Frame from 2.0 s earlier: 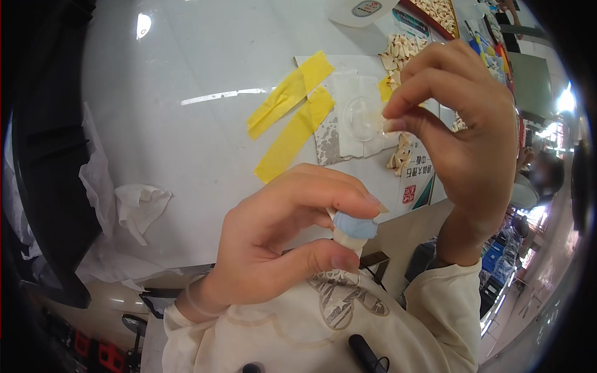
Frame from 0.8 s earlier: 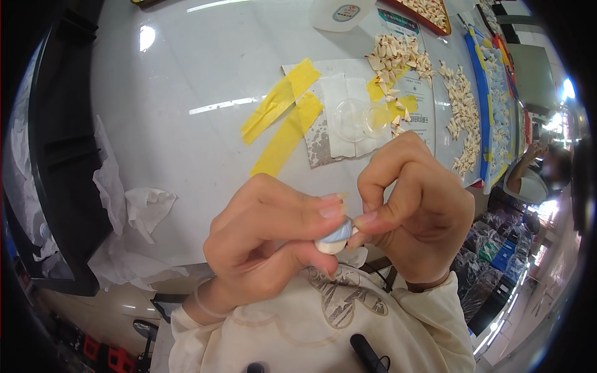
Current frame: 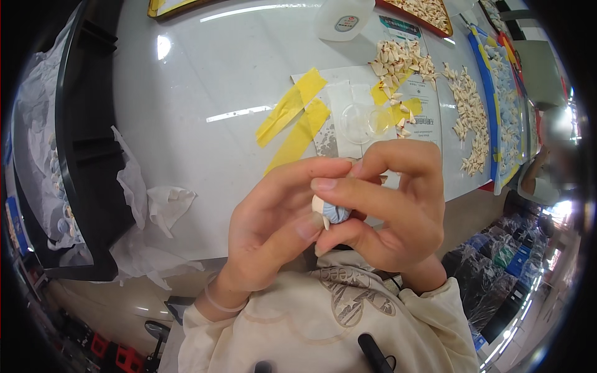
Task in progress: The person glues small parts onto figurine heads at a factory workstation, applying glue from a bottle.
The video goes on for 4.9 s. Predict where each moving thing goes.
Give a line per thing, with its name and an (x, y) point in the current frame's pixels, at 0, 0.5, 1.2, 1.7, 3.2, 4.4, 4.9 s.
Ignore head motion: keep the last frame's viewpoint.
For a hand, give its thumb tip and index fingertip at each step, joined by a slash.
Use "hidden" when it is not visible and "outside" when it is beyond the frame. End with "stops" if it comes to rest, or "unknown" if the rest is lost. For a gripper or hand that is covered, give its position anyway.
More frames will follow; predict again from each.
blue-haired figurine head: (330, 209) (446, 171) hidden hidden hidden hidden hidden
blue figurine hair piece: hidden hidden hidden hidden hidden (96, 312) (311, 209)
left hand: (313, 231)/(334, 158) (332, 229)/(331, 155) (333, 221)/(335, 195) (53, 180)/(48, 124) (61, 177)/(64, 148) (100, 328)/(81, 295) (289, 213)/(307, 199)
right hand: (313, 251)/(327, 183) (434, 184)/(437, 153) (505, 136)/(510, 121) (500, 206)/(504, 198) (455, 229)/(455, 224) (485, 177)/(483, 173) (458, 178)/(455, 173)

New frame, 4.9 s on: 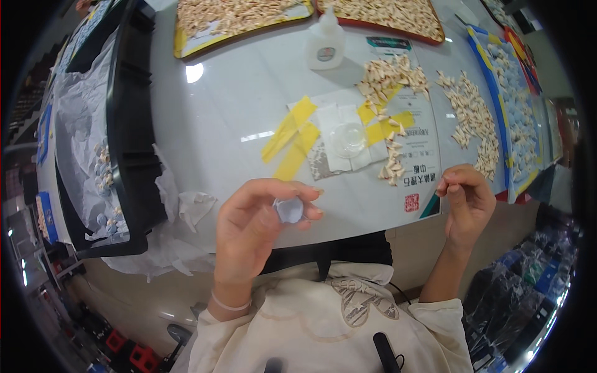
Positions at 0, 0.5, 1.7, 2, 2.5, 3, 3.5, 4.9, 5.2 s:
blue figurine hair piece: (289, 210) (75, 256) (99, 218) hidden hidden hidden (60, 224) (49, 217) (49, 217)
left hand: (270, 211)/(288, 203) (76, 261)/(65, 251) (106, 223)/(107, 214) (116, 238)/(116, 226) (121, 229)/(129, 210) (123, 228)/(132, 204) (58, 228)/(55, 223) (127, 205)/(120, 187) (102, 157)/(98, 151)
right hand: (451, 187)/(448, 182) (400, 201)/(401, 199) (307, 226)/(296, 220) (310, 221)/(303, 216) (304, 222)/(297, 216) (304, 218)/(300, 212) (295, 217)/(294, 211) (304, 218)/(297, 214) (309, 221)/(302, 217)

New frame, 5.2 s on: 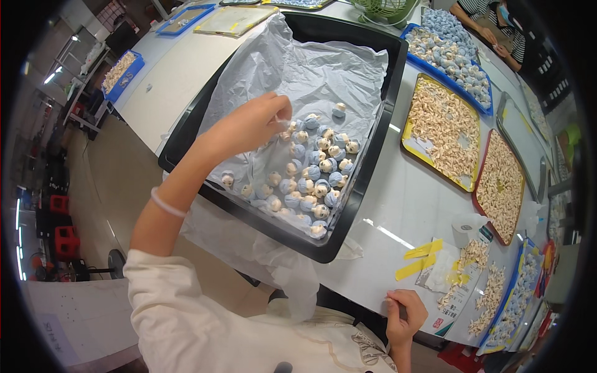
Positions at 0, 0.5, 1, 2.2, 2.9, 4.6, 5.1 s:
hairless cream figurine head: hidden (256, 106) hidden (151, 93) hidden (406, 311) (407, 302)
small cream ear part: hidden hidden hidden hidden hidden (403, 314) (439, 325)
left hand: (285, 130)/(284, 121) (265, 115)/(268, 110) (153, 104)/(153, 102) (153, 96)/(147, 90) (120, 176)/(117, 164) (403, 324)/(396, 306) (400, 310)/(404, 293)
right hand: (391, 301)/(392, 298) (395, 303)/(397, 300) (395, 297)/(396, 292) (398, 298)/(402, 294) (391, 296)/(393, 293) (404, 317)/(411, 315) (431, 327)/(441, 324)

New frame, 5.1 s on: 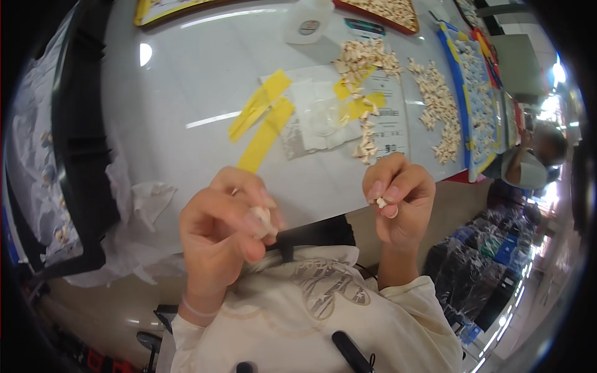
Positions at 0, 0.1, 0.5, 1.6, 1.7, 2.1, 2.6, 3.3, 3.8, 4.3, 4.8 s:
hairless cream figurine head: (262, 221) (270, 208) (277, 196) (280, 205) (282, 205) (275, 194) (270, 207) (275, 215) (267, 210) (278, 207) (280, 217)
small cream ear part: (381, 201) (388, 203) (398, 183) (348, 129) (343, 121) (344, 199) (330, 223) (302, 229) (385, 227) (366, 232) (306, 229)
left hand: (254, 247)/(245, 210) (267, 237)/(259, 202) (269, 212)/(273, 183) (277, 235)/(287, 194) (276, 232)/(286, 190) (267, 229)/(279, 192) (259, 224)/(272, 189) (274, 242)/(275, 199) (274, 236)/(273, 196) (275, 241)/(280, 200) (276, 238)/(278, 201)
right hand: (368, 212)/(383, 198) (383, 213)/(394, 195) (399, 184)/(405, 171) (361, 129)/(360, 108) (355, 123)/(355, 105) (335, 209)/(352, 192) (320, 231)/(339, 207) (297, 238)/(311, 219) (403, 220)/(379, 215) (373, 231)/(371, 219) (298, 234)/(314, 220)

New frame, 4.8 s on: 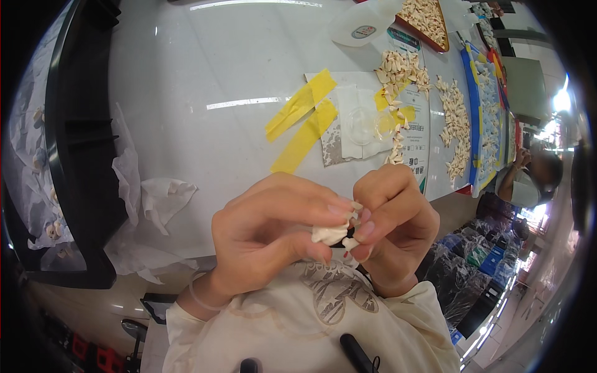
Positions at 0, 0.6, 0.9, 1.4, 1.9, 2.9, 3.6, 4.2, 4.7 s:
hairless cream figurine head: (329, 233) (330, 236) (307, 225) (306, 200) (311, 202) (315, 194) (313, 195) (307, 192) (307, 194)
small cream ear part: (350, 243) (348, 233) (319, 230) (286, 208) (294, 195) hidden hidden hidden hidden
translucent glue bottle: (364, 24) (364, 24) (364, 24) (364, 24) (364, 24) (364, 24) (449, 131) (450, 136) (453, 138)
left hand: (328, 256)/(324, 214) (331, 260)/(345, 255) (317, 227)/(327, 216) (324, 223)/(298, 191) (316, 228)/(290, 184) (311, 215)/(303, 181) (311, 217)/(302, 183) (311, 222)/(294, 175) (310, 224)/(295, 177)
right hand: (340, 248)/(361, 235) (338, 238)/(368, 240) (427, 184)/(440, 173) (444, 145)/(448, 136) (409, 144)/(407, 137) (431, 63)/(440, 39) (457, 156)/(444, 110) (440, 144)/(456, 119) (449, 145)/(457, 122)

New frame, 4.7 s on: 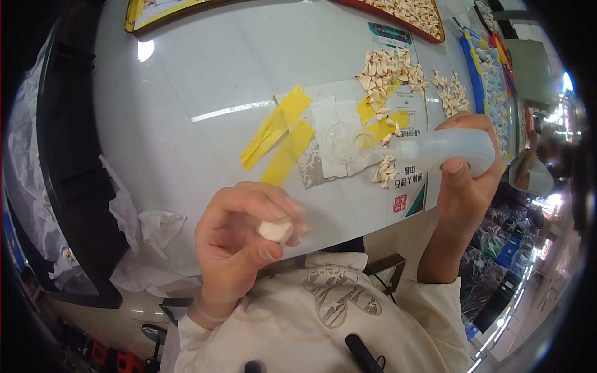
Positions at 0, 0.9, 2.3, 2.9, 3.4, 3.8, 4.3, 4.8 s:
hairless cream figurine head: (276, 229) (280, 229) hidden (232, 304) (236, 293) (220, 304) (225, 332) (264, 309)
translucent glue bottle: (446, 151) (308, 18) (296, 24) stops
crumpled white tissue: (160, 228) (160, 228) (152, 218) (211, 40) (209, 29) (196, 67) (182, 215) (193, 213)
left hand: (278, 259)/(266, 211) (280, 248)/(277, 213) (234, 347)/(233, 343) (240, 317)/(237, 310) (243, 309)/(240, 301) (232, 316)/(219, 307) (237, 346)/(227, 334) (273, 328)/(259, 304)
right hand: (442, 160)/(453, 129) (306, 23)/outside (199, 254)/(179, 239) (191, 114)/(218, 49) (181, 107)/(211, 47) (186, 144)/(200, 81) (229, 237)/(203, 221) (419, 166)/(419, 153)

